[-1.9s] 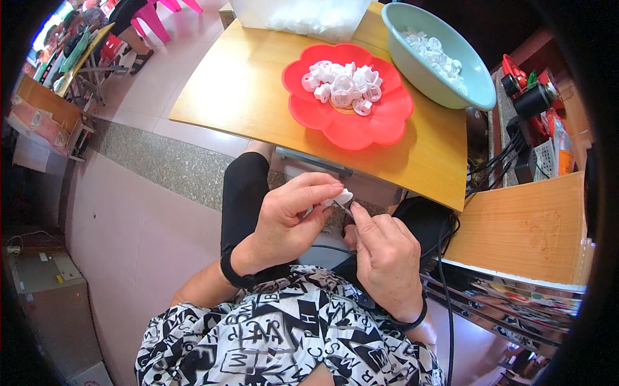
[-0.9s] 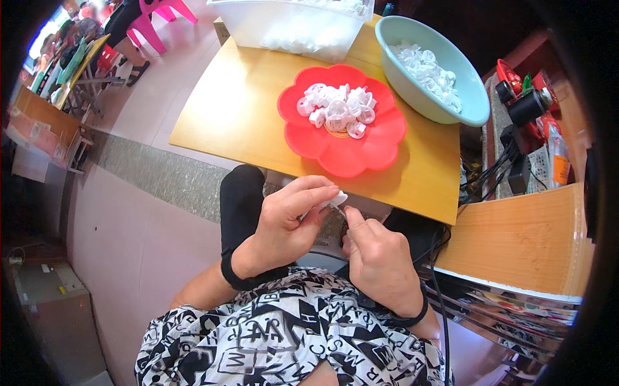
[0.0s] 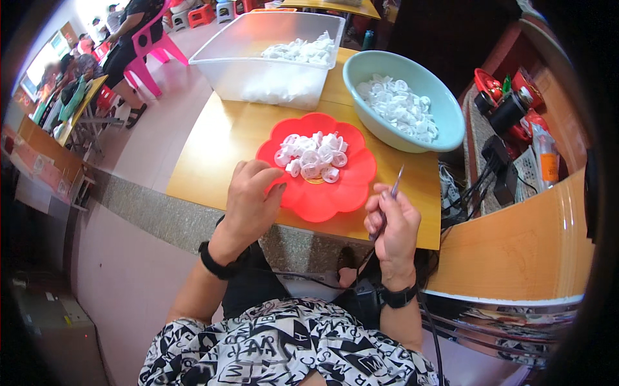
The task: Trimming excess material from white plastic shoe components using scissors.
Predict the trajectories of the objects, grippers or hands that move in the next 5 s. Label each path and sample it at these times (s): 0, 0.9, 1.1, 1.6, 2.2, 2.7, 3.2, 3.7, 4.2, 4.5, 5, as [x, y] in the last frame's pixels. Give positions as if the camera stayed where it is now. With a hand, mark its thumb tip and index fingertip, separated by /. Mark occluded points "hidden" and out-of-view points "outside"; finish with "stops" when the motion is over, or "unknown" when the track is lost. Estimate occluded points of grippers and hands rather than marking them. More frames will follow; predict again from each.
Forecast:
purple-handled trimming tool: [394, 192] [352, 234] [342, 244] [343, 259] [327, 271] [322, 269] [324, 263] [326, 267] [319, 262] stops
white plastic shoe component: [293, 168] [306, 232] [313, 245] [320, 254] [302, 245] [302, 247] [300, 244] [302, 247] [299, 245] [297, 240] [302, 240]
left hand: [278, 184]/[280, 171] [292, 235]/[294, 230] [301, 249]/[300, 250] [315, 259]/[324, 241] [296, 255]/[300, 232] [299, 255]/[302, 234] [299, 252]/[301, 233] [302, 255]/[305, 238] [299, 253]/[300, 237] [297, 251]/[298, 232] [303, 251]/[303, 233]
right hand: [385, 192]/[379, 187] [340, 238]/[338, 231] [324, 252]/[325, 249] [327, 266]/[331, 263] [331, 280]/[320, 251] [328, 279]/[314, 248] [327, 274]/[315, 251] [331, 280]/[320, 256] [323, 273]/[311, 251] [322, 271]/[309, 255] [322, 269]/[309, 258]

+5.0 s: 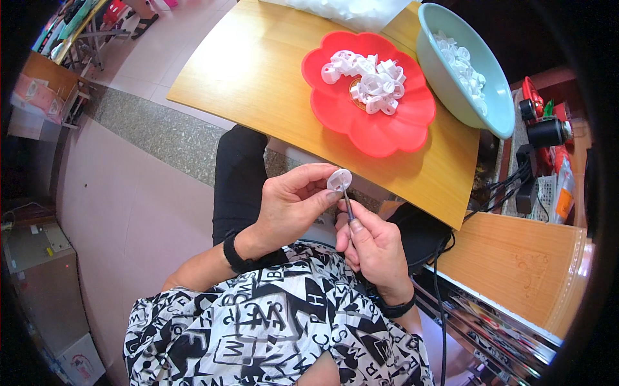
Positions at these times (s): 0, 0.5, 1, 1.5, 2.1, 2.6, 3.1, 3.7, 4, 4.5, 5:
white plastic shoe component: [339, 180] [338, 189] [338, 192] [339, 194] [333, 189] [337, 190] [341, 186] [339, 188] stops
left hand: [337, 194]/[342, 172] [334, 205]/[339, 179] [332, 203]/[342, 178] [332, 206]/[341, 182] [329, 201]/[336, 176] [332, 205]/[340, 176] [331, 198]/[342, 176] [330, 201]/[341, 176] [331, 201]/[341, 175] [327, 204]/[340, 181] [323, 200]/[338, 177]
right hand: [352, 220]/[337, 202] [355, 235]/[351, 201] [362, 238]/[358, 204] [362, 241]/[356, 204] [358, 237]/[354, 203] [362, 232]/[356, 204] [357, 224]/[340, 207] [357, 229]/[348, 209] [357, 231]/[350, 211] [351, 229]/[350, 206] [358, 238]/[353, 208]

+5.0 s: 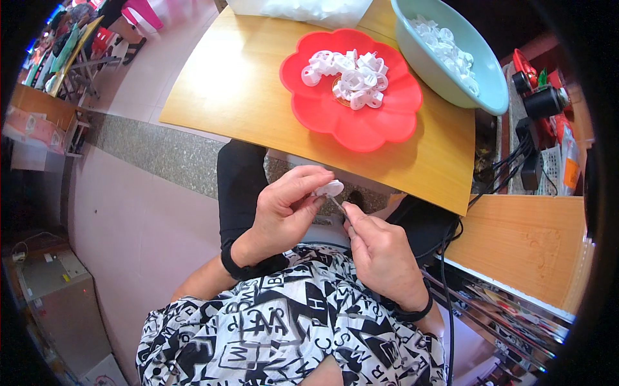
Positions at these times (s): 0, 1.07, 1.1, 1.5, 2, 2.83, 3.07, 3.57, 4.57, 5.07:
purple-handled trimming tool: [345, 214] [368, 198] [367, 198] [485, 105] [425, 156] [415, 159] [415, 159] [424, 167] [377, 214] [385, 197]
white plastic shoe component: [330, 189] [332, 187] [334, 188] [455, 63] hidden hidden hidden hidden hidden hidden
white plastic shoe component: hidden hidden hidden hidden hidden [316, 97] [321, 99] [346, 154] [350, 203] [354, 204]
left hand: [319, 201]/[331, 177] [322, 200]/[322, 158] [323, 200]/[324, 159] [303, 178]/[303, 137] [306, 149]/[320, 127] [307, 108]/[316, 101] [318, 110]/[323, 105] [334, 143]/[342, 145] [345, 224]/[355, 188] [337, 211]/[358, 194]
right hand: [358, 236]/[349, 206] [348, 206]/[354, 195] [346, 204]/[352, 195] [470, 106]/[461, 96] [420, 153]/[415, 147] [407, 159]/[402, 151] [406, 160]/[402, 151] [415, 168]/[411, 157] [359, 221]/[365, 200] [367, 207]/[365, 194]

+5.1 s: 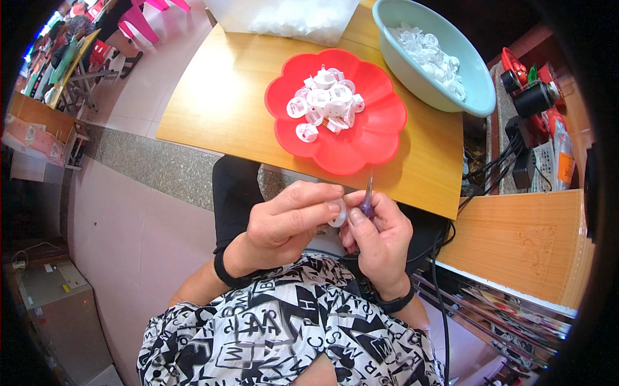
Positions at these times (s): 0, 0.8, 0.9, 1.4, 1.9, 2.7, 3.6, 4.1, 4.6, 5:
purple-handled trimming tool: [367, 205] [346, 227] [338, 231] [336, 227] [337, 219] [336, 217] [338, 220] [337, 221] [340, 218] [335, 215]
white plastic shoe component: [337, 212] [317, 199] [317, 200] [316, 200] [316, 194] [317, 202] [318, 189] [322, 190] [321, 192] [322, 197]
left hand: [321, 220]/[338, 203] [310, 205]/[320, 181] [311, 206]/[321, 181] [307, 205]/[319, 184] [308, 202]/[316, 181] [314, 208]/[323, 188] [316, 201]/[318, 175] [320, 207]/[321, 180] [314, 202]/[316, 179] [312, 200]/[319, 183]
right hand: [349, 215]/[347, 202] [349, 237]/[344, 206] [340, 241]/[336, 205] [342, 235]/[329, 201] [340, 227]/[327, 199] [353, 237]/[331, 203] [342, 231]/[328, 203] [336, 234]/[327, 205] [347, 241]/[339, 204] [347, 244]/[339, 205]

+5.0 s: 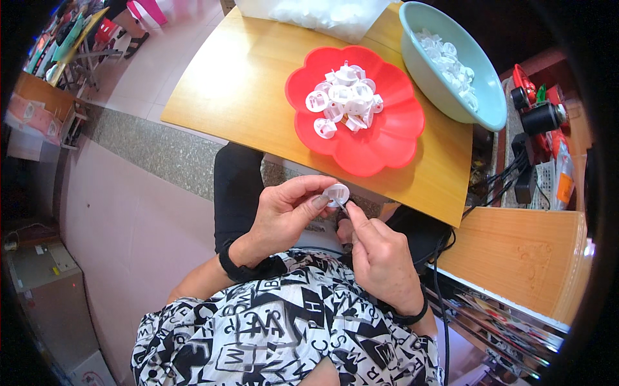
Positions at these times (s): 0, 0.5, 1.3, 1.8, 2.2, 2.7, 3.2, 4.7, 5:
purple-handled trimming tool: [347, 215] [345, 213] [333, 209] [343, 209] [340, 206] [339, 212] [336, 211] [464, 144] [429, 171]
left hand: [326, 199]/[333, 182] [328, 204]/[337, 186] [320, 197]/[325, 180] [323, 199]/[330, 180] [320, 201]/[330, 183] [317, 207]/[331, 181] [318, 209]/[336, 190] [303, 160]/[308, 141] [324, 131]/[332, 120]
right hand: [357, 245]/[353, 206] [359, 240]/[350, 206] [349, 246]/[347, 204] [350, 244]/[351, 205] [345, 239]/[341, 203] [352, 241]/[346, 207] [351, 244]/[346, 208] [463, 139]/[455, 127] [425, 170]/[420, 160]

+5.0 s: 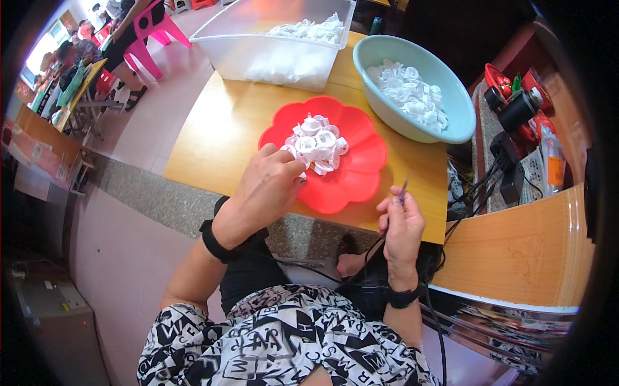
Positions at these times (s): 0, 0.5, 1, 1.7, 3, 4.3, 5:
purple-handled trimming tool: [401, 198] [397, 209] [359, 235] [351, 233] [328, 252] [326, 255] hidden
white plastic shoe component: [302, 175] [317, 194] [332, 235] [329, 234] [307, 232] stops
left hand: [297, 179]/[302, 169] [313, 197]/[310, 185] [313, 236]/[325, 221] [318, 247]/[323, 224] [301, 243]/[305, 222] [302, 241]/[303, 220] [304, 241]/[306, 226]
right hand: [397, 198]/[392, 189] [386, 211]/[383, 203] [340, 242]/[344, 234] [336, 242]/[339, 227] [331, 266]/[320, 236] [329, 263]/[318, 241] unknown

